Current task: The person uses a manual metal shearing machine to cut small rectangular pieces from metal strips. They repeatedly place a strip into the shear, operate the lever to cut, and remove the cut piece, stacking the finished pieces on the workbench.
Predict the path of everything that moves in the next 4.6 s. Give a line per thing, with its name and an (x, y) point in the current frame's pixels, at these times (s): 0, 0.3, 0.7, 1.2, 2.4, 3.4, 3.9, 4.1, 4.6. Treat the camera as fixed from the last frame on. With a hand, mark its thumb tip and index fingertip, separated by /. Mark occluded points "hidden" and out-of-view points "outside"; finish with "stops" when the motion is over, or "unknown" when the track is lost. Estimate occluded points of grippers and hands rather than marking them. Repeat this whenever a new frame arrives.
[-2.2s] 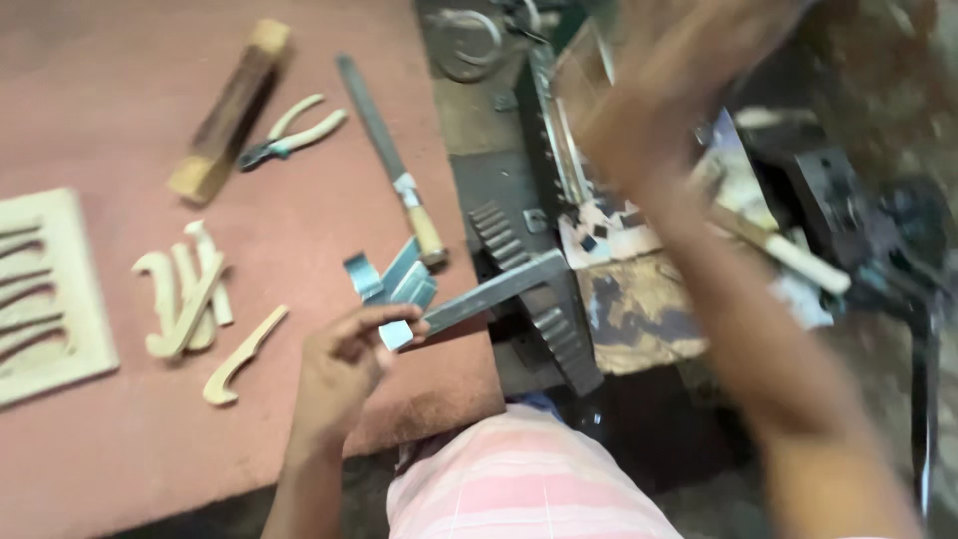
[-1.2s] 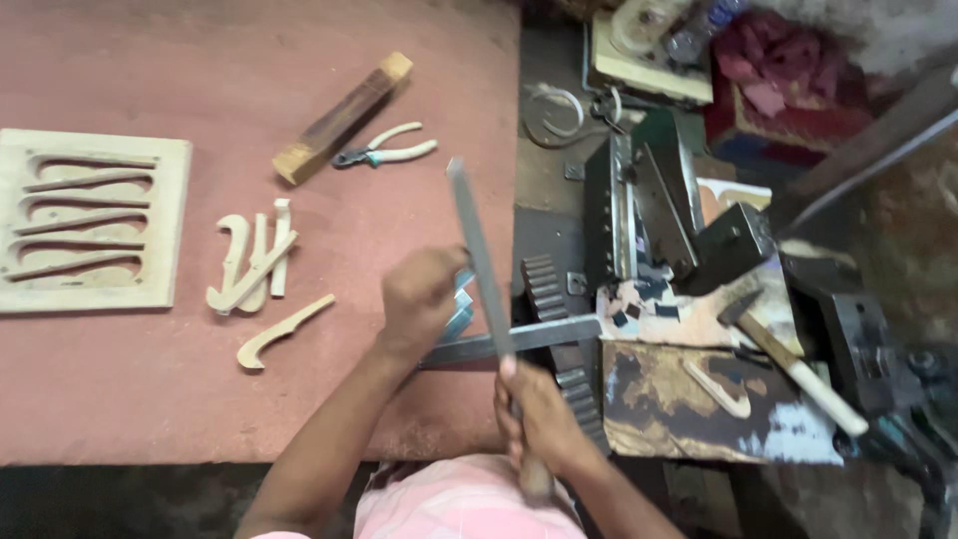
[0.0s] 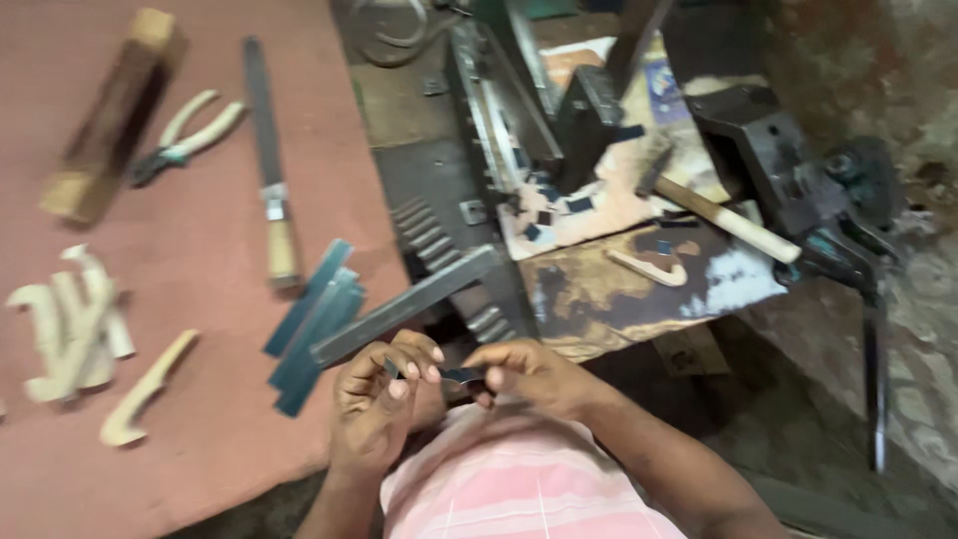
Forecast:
hook-shaped wooden template: (647, 268) (647, 268) (647, 268) (610, 264) (182, 299) (88, 218) (84, 216) (84, 216) hidden
hook-shaped wooden template: (81, 341) (81, 341) (81, 341) (81, 341) (81, 341) (81, 341) (27, 394) (27, 373) (574, 278)
curved blue steel strip: (446, 374) (587, 310) (621, 258) hidden hidden hidden hidden hidden hidden
left hand: (408, 385)/(416, 374) (571, 322)/(563, 293) (593, 284)/(560, 223) (588, 271)/(576, 252) (199, 339)/(181, 325) (84, 239)/(69, 234) (86, 295)/(50, 289) (65, 338)/(56, 313) (608, 288)/(617, 264)
right hand: (482, 376)/(461, 385) (640, 331)/(629, 337) (662, 264)/(658, 250) (624, 278)/(624, 260) (570, 302)/(565, 290) (560, 290)/(564, 283) (558, 285)/(562, 279) (560, 286)/(563, 274) (643, 394)/(631, 383)

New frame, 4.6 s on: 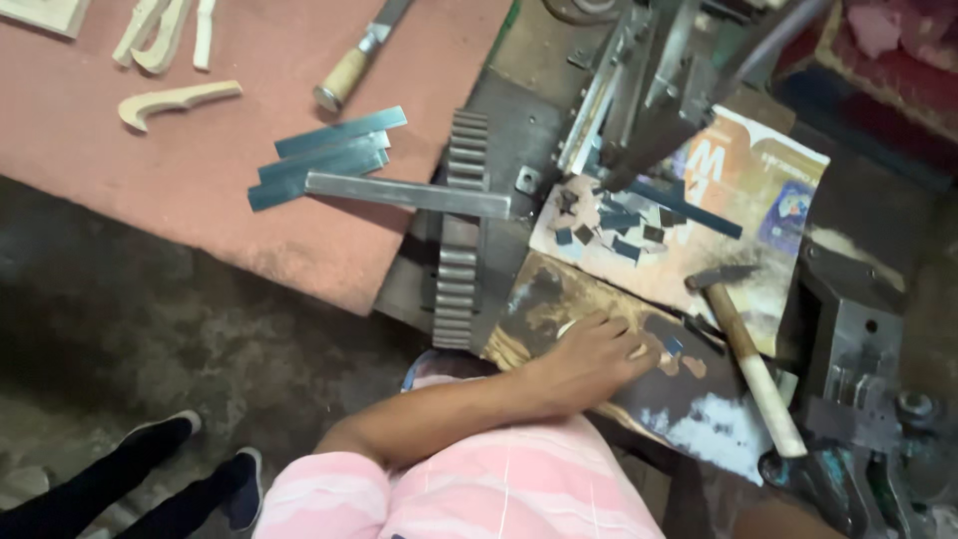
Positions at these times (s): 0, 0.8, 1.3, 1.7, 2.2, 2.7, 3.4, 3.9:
flat blue steel strip: (341, 132) (341, 132) (341, 132) (380, 111) (393, 107) (412, 101) (438, 117) (438, 117)
left hand: (622, 369)/(646, 355) (428, 239)/(424, 226) (369, 163)/(355, 149) (367, 133)/(360, 127) (371, 134)/(362, 126) (366, 134)/(362, 126) (346, 97)/(339, 101) (448, 152)/(453, 136)
right hand: (586, 476)/(586, 456) (620, 401)/(619, 401) (613, 390)/(615, 392) (637, 362)/(645, 338) (632, 381)/(643, 366) (667, 353)/(677, 336) (663, 362)/(666, 349) (670, 368)/(676, 349)

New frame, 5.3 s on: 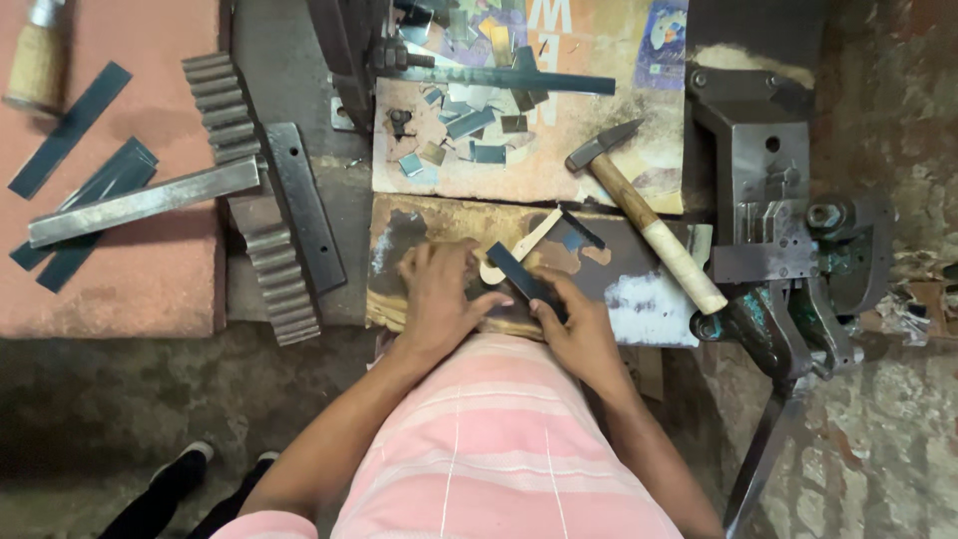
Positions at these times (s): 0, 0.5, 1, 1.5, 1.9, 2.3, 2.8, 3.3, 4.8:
blue steel strip: (519, 277) (549, 259) (774, 185) (757, 189) (768, 185) (752, 195) (746, 203) (746, 192) (756, 153)
steel bending press lever: (759, 464) (759, 464) (714, 454) (698, 513) (686, 501) (673, 476) (676, 475) (676, 482) (698, 531)
left hand: (507, 300)/(476, 245) (553, 259)/(569, 230) (769, 194)/(790, 172) (733, 191)/(732, 191) (739, 189)/(746, 187) (740, 191)/(744, 194) (733, 191)/(744, 198) (733, 187)/(737, 195) (754, 209)/(768, 213)
right hand: (535, 302)/(536, 269) (553, 296)/(549, 257) (683, 469)/(699, 494) (686, 531)/(701, 538) outside (667, 537)/outside (665, 529)/outside (660, 535)/outside outside

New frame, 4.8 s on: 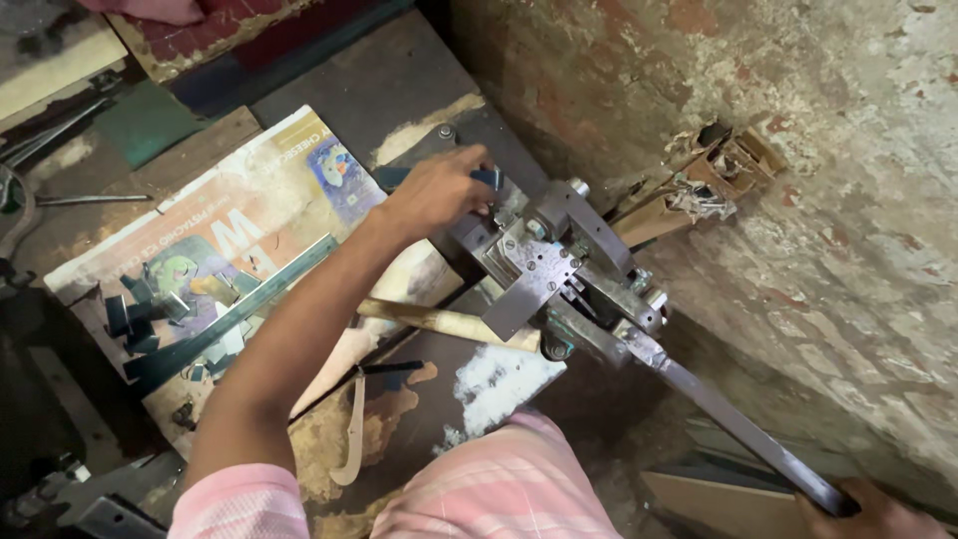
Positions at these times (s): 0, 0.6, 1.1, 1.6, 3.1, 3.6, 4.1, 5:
hook-shaped wooden template: (355, 431) (355, 431) (355, 431) (355, 431) (355, 431) (325, 414) (353, 411) (358, 409)
blue steel strip: (437, 177) (416, 212) hidden hidden (270, 385) (356, 365) (404, 331) (360, 407)
steel bending press lever: (744, 427) (727, 424) (683, 392) (750, 414) (597, 440) stops
left hand: (480, 210)/(494, 201) (404, 262)/(445, 229) (450, 196)/(460, 183) (474, 202)/(467, 199) (289, 428)/(280, 422) (362, 458)/(338, 445) (340, 446)/(331, 430) (347, 440)/(318, 430)
right hand: (817, 492)/(845, 487) (779, 484)/(801, 483) (705, 432)/(727, 430) (820, 482)/(851, 473) outside (356, 384)/(353, 372) (405, 350)/(405, 328) (388, 400)/(359, 404)

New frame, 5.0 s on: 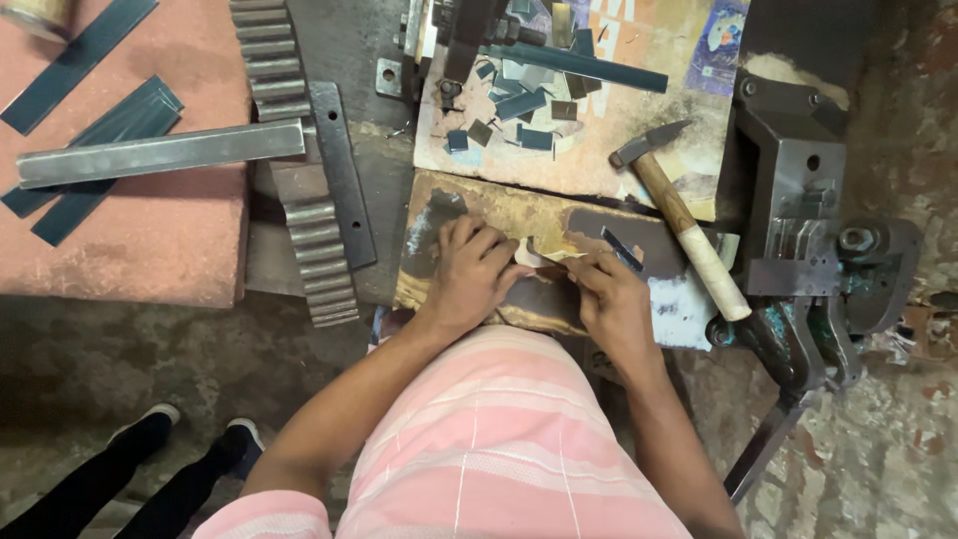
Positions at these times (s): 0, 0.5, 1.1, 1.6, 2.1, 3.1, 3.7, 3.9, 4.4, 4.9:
hook-shaped wooden template: (539, 260) (542, 261) (552, 276) (552, 276) (552, 276) (552, 276) (552, 276) (552, 276) (552, 276) (531, 264)
blue steel strip: (560, 264) (561, 263) (819, 222) (778, 218) (764, 219) (775, 219) (685, 270) (643, 317) (613, 279) (550, 264)
steel bending press lever: (760, 449) (760, 449) (753, 447) (680, 521) (675, 491) (696, 490) (766, 444) stops
left hand: (529, 274)/(517, 245) (535, 276)/(524, 243) (808, 232)/(839, 211) (755, 222)/(760, 224) (747, 221)/(764, 223) (763, 218)/(773, 225) (707, 400)/(729, 377) (720, 463)/(744, 438) (712, 514)/(738, 473) (513, 280)/(506, 208)
right hand: (586, 281)/(566, 261) (587, 278)/(574, 260) (725, 440)/(753, 449) outside outside (673, 529)/outside (632, 327)/(616, 324) (629, 326)/(609, 326) (608, 305)/(589, 301) (590, 281)/(573, 263)

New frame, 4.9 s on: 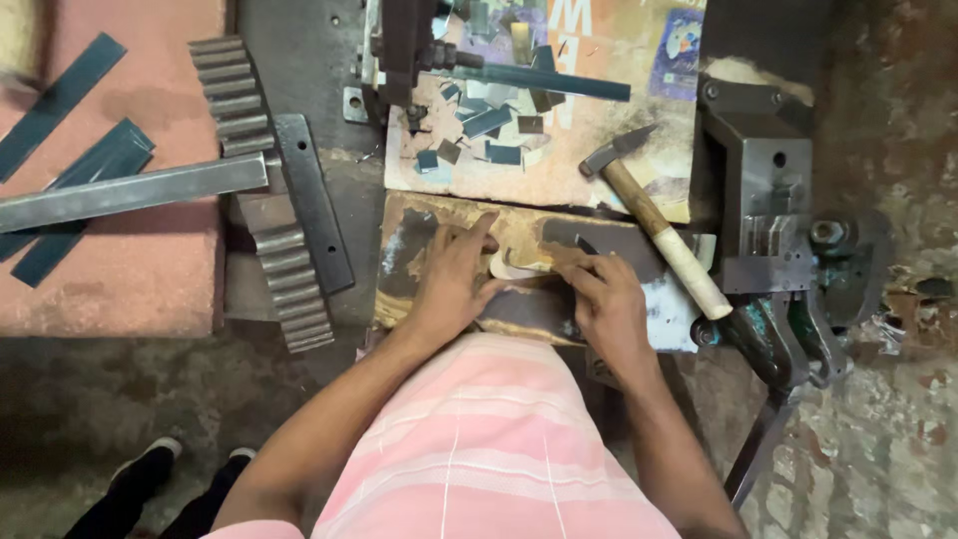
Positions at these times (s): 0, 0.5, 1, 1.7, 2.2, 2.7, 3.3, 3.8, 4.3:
hammer with wooden handle: (660, 232) (660, 232) (660, 232) (643, 216) (626, 172) outside outside (592, 202) (665, 253)
hook-shaped wooden template: (521, 271) (520, 267) (524, 268) (534, 311) (534, 311) (534, 311) (534, 311) (534, 311) (536, 283)
blue steel strip: (539, 269) (532, 261) (533, 262) (426, 217) outside outside outside outside (599, 282)
left hand: (504, 288)/(492, 217) (500, 279)/(482, 204) (502, 275)/(502, 259) (471, 261)/(459, 244) outside outside outside outside (494, 285)/(511, 268)
right hand: (580, 285)/(562, 267) (579, 269)/(545, 244) (580, 270)/(547, 250) (611, 227)/(618, 222) (608, 157)/(620, 149) outside outside (538, 184)/(542, 155) (599, 290)/(608, 275)

